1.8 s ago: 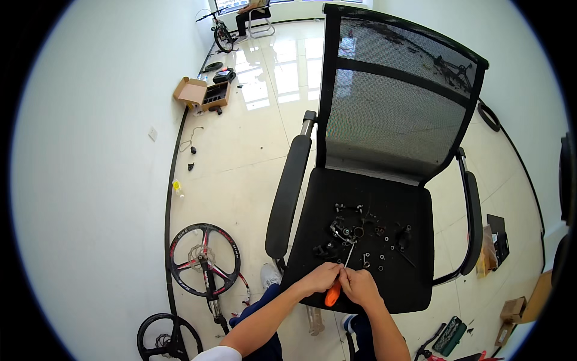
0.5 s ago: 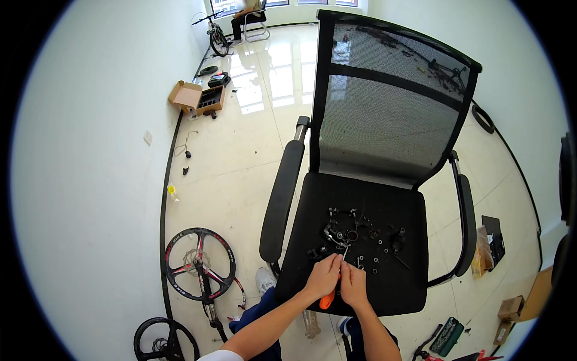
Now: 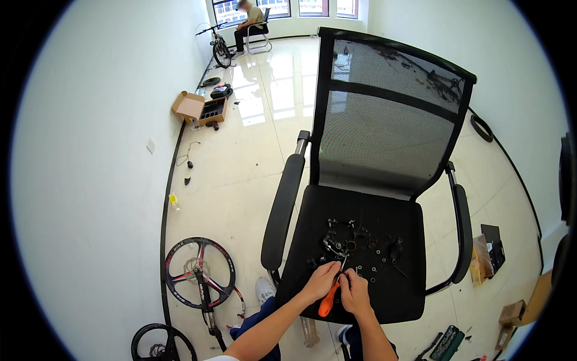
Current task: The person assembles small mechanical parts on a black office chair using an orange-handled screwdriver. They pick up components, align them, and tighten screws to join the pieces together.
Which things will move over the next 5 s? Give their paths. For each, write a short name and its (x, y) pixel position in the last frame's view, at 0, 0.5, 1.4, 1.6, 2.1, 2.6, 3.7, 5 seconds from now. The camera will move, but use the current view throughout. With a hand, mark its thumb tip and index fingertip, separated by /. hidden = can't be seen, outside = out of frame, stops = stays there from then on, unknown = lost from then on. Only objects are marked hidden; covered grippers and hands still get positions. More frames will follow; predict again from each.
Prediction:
black metal bracket with bolts: hidden (337, 271) (339, 274) (338, 274) (336, 272) (334, 270) (329, 265) (337, 259)
black hex key: hidden hidden hidden hidden hidden (375, 259) (342, 277) (355, 263)
left hand: (339, 261)/(341, 272) (342, 259)/(341, 273) (341, 258)/(340, 278) (339, 258)/(339, 277) (341, 259)/(341, 276) (334, 253)/(335, 271) (330, 251)/(333, 266) (340, 263)/(342, 256)
right hand: (342, 275)/(344, 279) (340, 273)/(341, 272) (348, 271)/(346, 278) (346, 271)/(344, 278) (342, 273)/(338, 283) (379, 264)/(363, 256) (326, 281)/(327, 277) (358, 266)/(358, 260)

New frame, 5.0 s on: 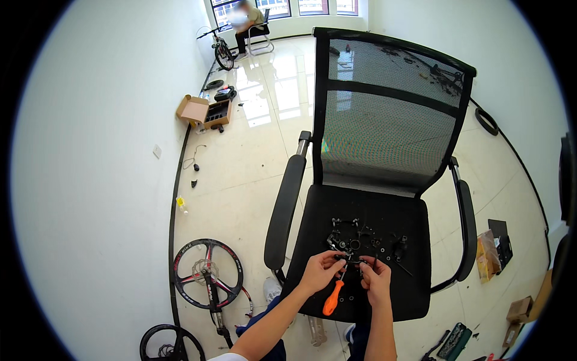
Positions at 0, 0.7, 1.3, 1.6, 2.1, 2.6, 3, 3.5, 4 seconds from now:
black metal bracket with bolts: (340, 258) (338, 265) (344, 266) (345, 273) (345, 272) (341, 274) (341, 274) (337, 275) (333, 275)
black hex key: (358, 262) (380, 266) (359, 263) (356, 263) (354, 265) (350, 268) stops
left hand: (343, 262)/(345, 255) (342, 260)/(343, 258) (346, 262)/(347, 260) (347, 263)/(347, 274) (349, 263)/(348, 267) (345, 261)/(346, 268) stops
right hand: (362, 265)/(361, 259) (361, 266)/(359, 263) (352, 267)/(352, 266) (352, 266)/(352, 269) (355, 265)/(352, 277) (354, 264)/(356, 280) (356, 263)/(359, 280) (352, 268)/(351, 283) (354, 264)/(358, 280)

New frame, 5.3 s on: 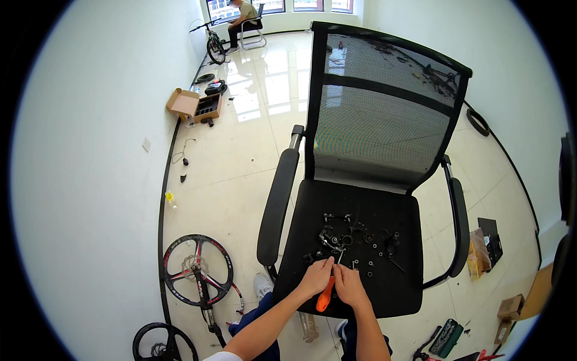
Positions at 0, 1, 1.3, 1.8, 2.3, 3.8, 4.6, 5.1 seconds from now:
black metal bracket with bolts: hidden hidden (326, 277) (332, 266) (332, 259) hidden hidden (326, 260)
black hex key: hidden hidden hidden (360, 266) (344, 268) hidden hidden (330, 272)
left hand: (332, 257)/(332, 270) (331, 265)/(330, 277) (333, 261)/(332, 270) (334, 255)/(337, 261) (335, 256)/(339, 253) (323, 245)/(323, 253) (321, 246)/(324, 265) (320, 241)/(327, 267)
right hand: (335, 267)/(334, 271) (339, 267)/(340, 274) (340, 263)/(337, 268) (363, 258)/(361, 270) (350, 266)/(350, 278) (328, 273)/(329, 279) (332, 272)/(333, 281) (326, 276)/(331, 280)

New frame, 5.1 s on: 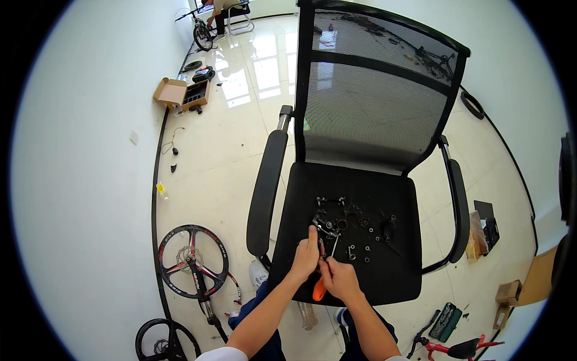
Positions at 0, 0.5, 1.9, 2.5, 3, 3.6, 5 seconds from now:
black metal bracket with bolts: (320, 247) (321, 246) (324, 245) (330, 257) (328, 259) (328, 259) (319, 256)
black hex key: (325, 260) hidden hidden hidden (336, 249) hidden hidden
left hand: (313, 227)/(321, 254) (332, 241)/(320, 247) (333, 240)/(327, 241) (330, 234)/(335, 249) (333, 240)/(337, 256) (333, 241)/(334, 258) (330, 246)/(323, 250)
right hand: (321, 264)/(326, 268) (327, 255)/(321, 267) (333, 255)/(331, 266) (351, 243)/(350, 259) (340, 249)/(336, 255) (337, 253)/(335, 258) (327, 253)/(321, 262)

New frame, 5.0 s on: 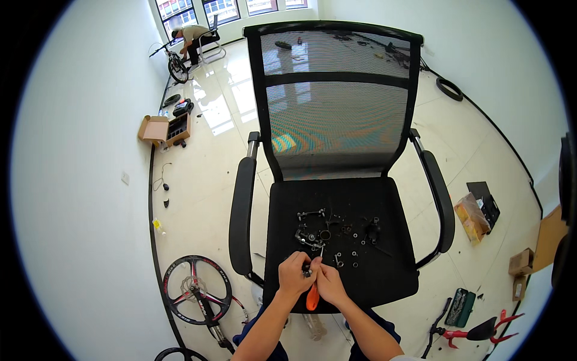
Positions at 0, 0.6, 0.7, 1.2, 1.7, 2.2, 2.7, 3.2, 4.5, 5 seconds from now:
black metal bracket with bolts: (307, 268) (295, 272) (297, 272) (302, 269) (303, 274) (312, 266) (312, 266) (297, 261) (303, 257) (305, 259)
black hex key: hidden (311, 264) (313, 263) (319, 262) (319, 264) (315, 268) (312, 272) (309, 276) (315, 280) (317, 271)
left hand: (315, 257)/(309, 262) (301, 253)/(310, 260) (303, 254)/(313, 261) (313, 254)/(318, 253) (312, 256)/(314, 262) (321, 254)/(322, 254) (319, 252)/(310, 263) (305, 246)/(306, 262) (308, 245)/(305, 258) (312, 250)/(301, 263)
right hand: (315, 264)/(311, 274) (310, 266)/(313, 271) (312, 266)/(315, 269) (317, 265)/(317, 261) (316, 267)/(316, 262) (321, 261)/(319, 256) (317, 267)/(312, 268) (308, 283)/(312, 282) (316, 282)/(309, 281) (314, 277)/(313, 273)

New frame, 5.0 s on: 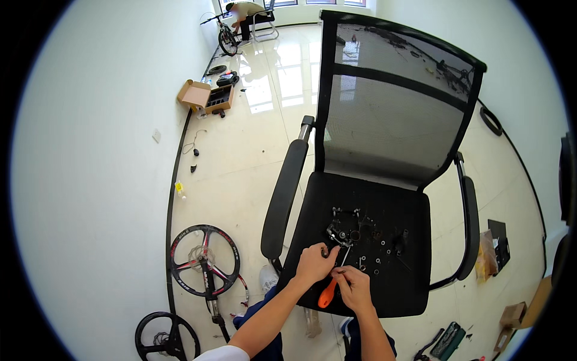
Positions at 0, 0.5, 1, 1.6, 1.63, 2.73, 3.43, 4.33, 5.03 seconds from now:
black metal bracket with bolts: (327, 255) (326, 257) (319, 255) (327, 256) (328, 256) (346, 260) (344, 271) hidden hidden
black hex key: (338, 269) (335, 270) (326, 286) (338, 298) (339, 298) (357, 255) (349, 271) hidden hidden
left hand: (337, 247)/(323, 258) (337, 247)/(322, 256) (333, 243)/(319, 253) (344, 254)/(328, 263) (345, 255)/(329, 264) (353, 261)/(347, 261) (347, 259)/(346, 264) (344, 259)/(340, 265) (346, 256)/(340, 261)
right hand: (334, 275)/(334, 271) (333, 270)/(332, 273) (338, 266)/(326, 266) (332, 268)/(327, 273) (333, 268)/(328, 273) (365, 257)/(357, 255) (348, 271)/(343, 278) (344, 270)/(340, 274) (342, 268)/(339, 264)

